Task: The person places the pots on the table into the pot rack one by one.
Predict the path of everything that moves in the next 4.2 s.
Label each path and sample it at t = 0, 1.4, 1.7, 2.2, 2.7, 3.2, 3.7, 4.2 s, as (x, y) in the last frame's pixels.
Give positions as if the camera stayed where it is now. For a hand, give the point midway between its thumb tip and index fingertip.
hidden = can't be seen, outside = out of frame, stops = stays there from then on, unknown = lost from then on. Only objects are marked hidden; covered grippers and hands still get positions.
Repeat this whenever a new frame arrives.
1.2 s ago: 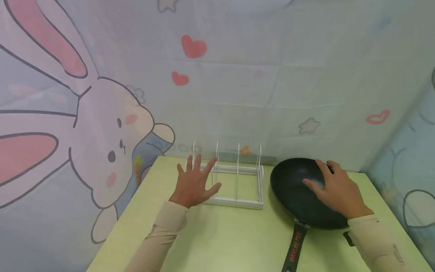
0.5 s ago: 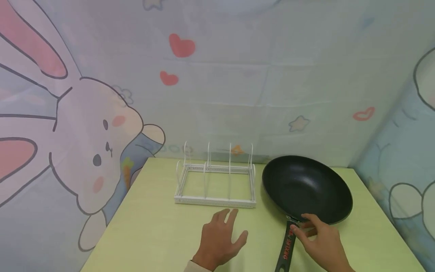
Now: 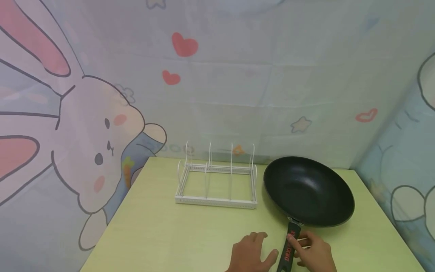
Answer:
black wok with handle: (308, 193) (310, 193) (314, 194) (319, 167) (321, 154) (323, 146) (312, 136) (298, 132)
left hand: (266, 235) (284, 249) (283, 248) (285, 242) (282, 241) (280, 239) (271, 237) (262, 235)
right hand: (285, 229) (283, 223) (284, 220) (288, 206) (287, 203) (284, 201) (273, 196) (265, 195)

